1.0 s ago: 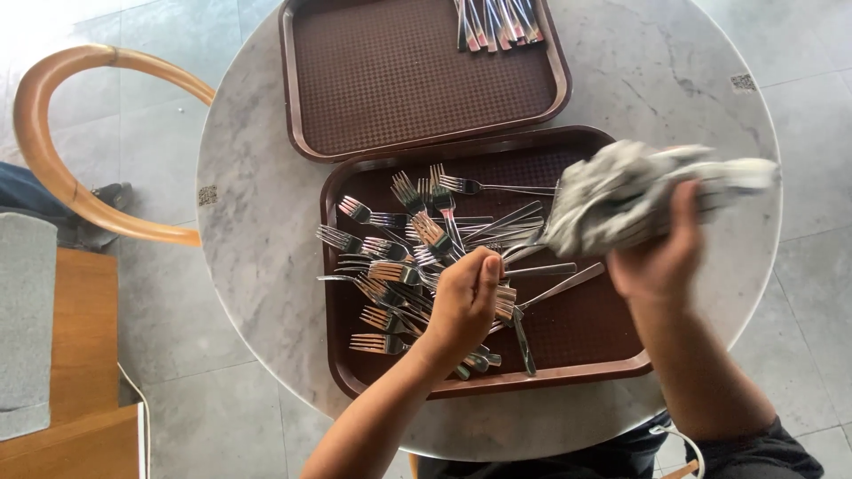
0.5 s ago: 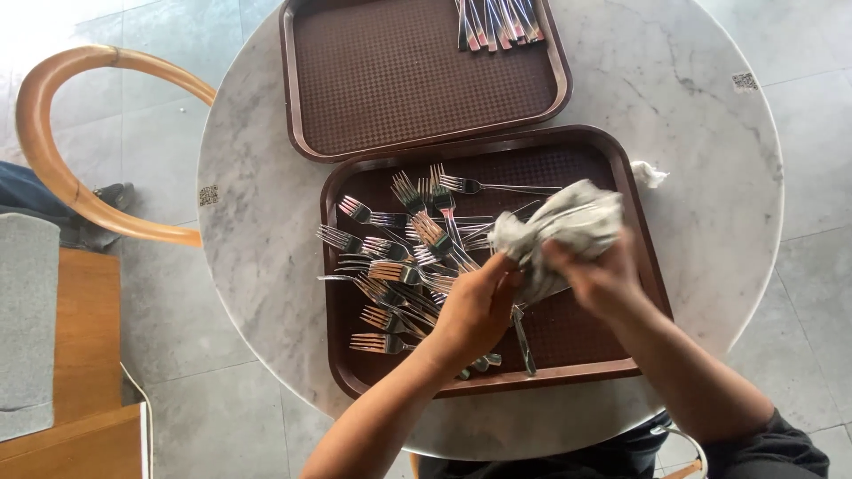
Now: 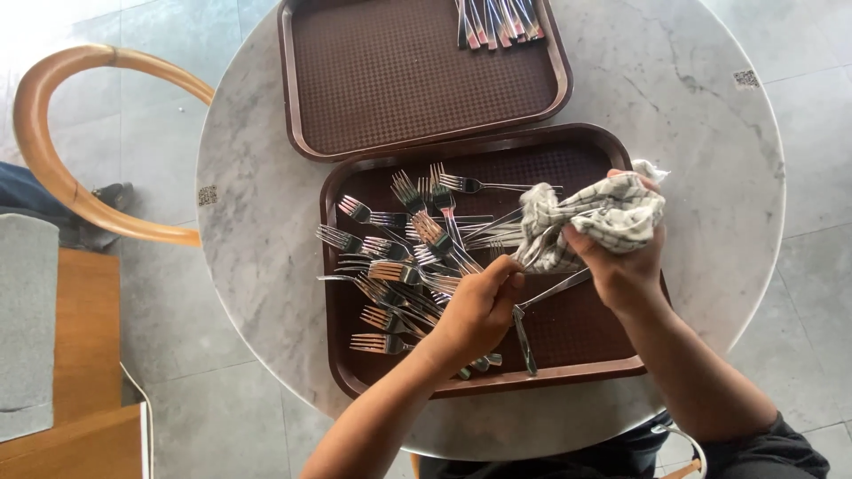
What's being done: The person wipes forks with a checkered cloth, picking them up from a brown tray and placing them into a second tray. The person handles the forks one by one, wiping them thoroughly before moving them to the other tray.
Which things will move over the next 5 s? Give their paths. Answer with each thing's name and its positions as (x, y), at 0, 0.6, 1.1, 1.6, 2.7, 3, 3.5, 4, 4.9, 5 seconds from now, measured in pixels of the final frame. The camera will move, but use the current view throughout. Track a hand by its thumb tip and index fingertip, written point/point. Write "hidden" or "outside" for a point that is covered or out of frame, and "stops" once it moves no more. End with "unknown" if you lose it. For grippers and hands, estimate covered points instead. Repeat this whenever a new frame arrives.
white checkered cloth: (592, 222) (591, 218) (641, 203) (615, 257) (584, 225) (593, 225) (604, 234) (593, 259) (638, 242) (660, 230)
silver metal fork: (514, 267) (540, 296) (424, 304) hidden (591, 202) (593, 209) (600, 223) (600, 247) (593, 242) (601, 239)
left hand: (519, 278)/(522, 279) (541, 302)/(551, 260) (478, 290)/(519, 309) (564, 338)/(561, 304) (538, 242)/(502, 283) (535, 245)/(492, 281) (543, 253)/(495, 287) (536, 273)/(486, 295) (527, 279)/(480, 298) (524, 275)/(474, 295)
right hand: (549, 236)/(589, 184) (545, 233)/(565, 210) (614, 238)/(651, 164) (578, 297)/(604, 212) (549, 240)/(552, 213) (552, 234)/(562, 213) (571, 240)/(576, 223) (561, 270)/(556, 250) (583, 268)/(575, 246) (611, 256)/(601, 231)

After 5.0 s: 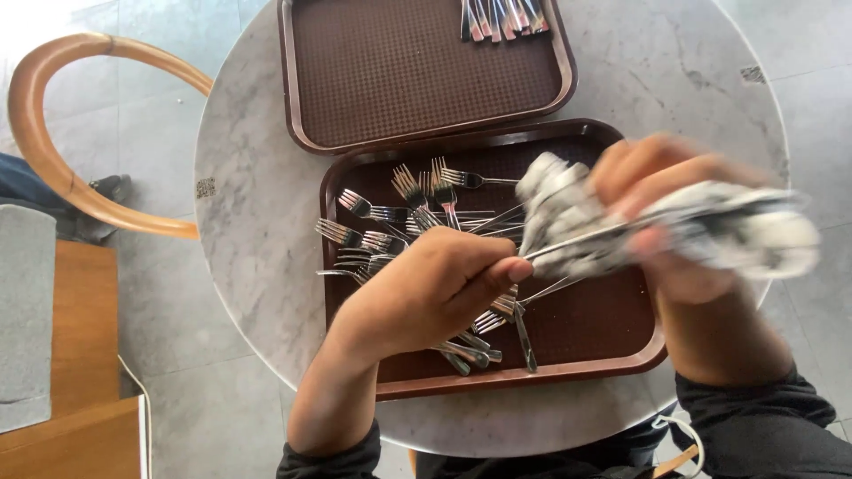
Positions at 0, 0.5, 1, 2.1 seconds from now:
white checkered cloth: (666, 224) (651, 233) (633, 240) (626, 206)
silver metal fork: (606, 233) (607, 232) (599, 240) (606, 205)
left hand: (526, 269)/(475, 290) (523, 270)/(482, 293) (530, 271)/(483, 294) (528, 253)/(525, 253)
right hand: (615, 250)/(605, 224) (602, 250)/(594, 222) (589, 258)/(575, 239) (583, 216)/(596, 195)

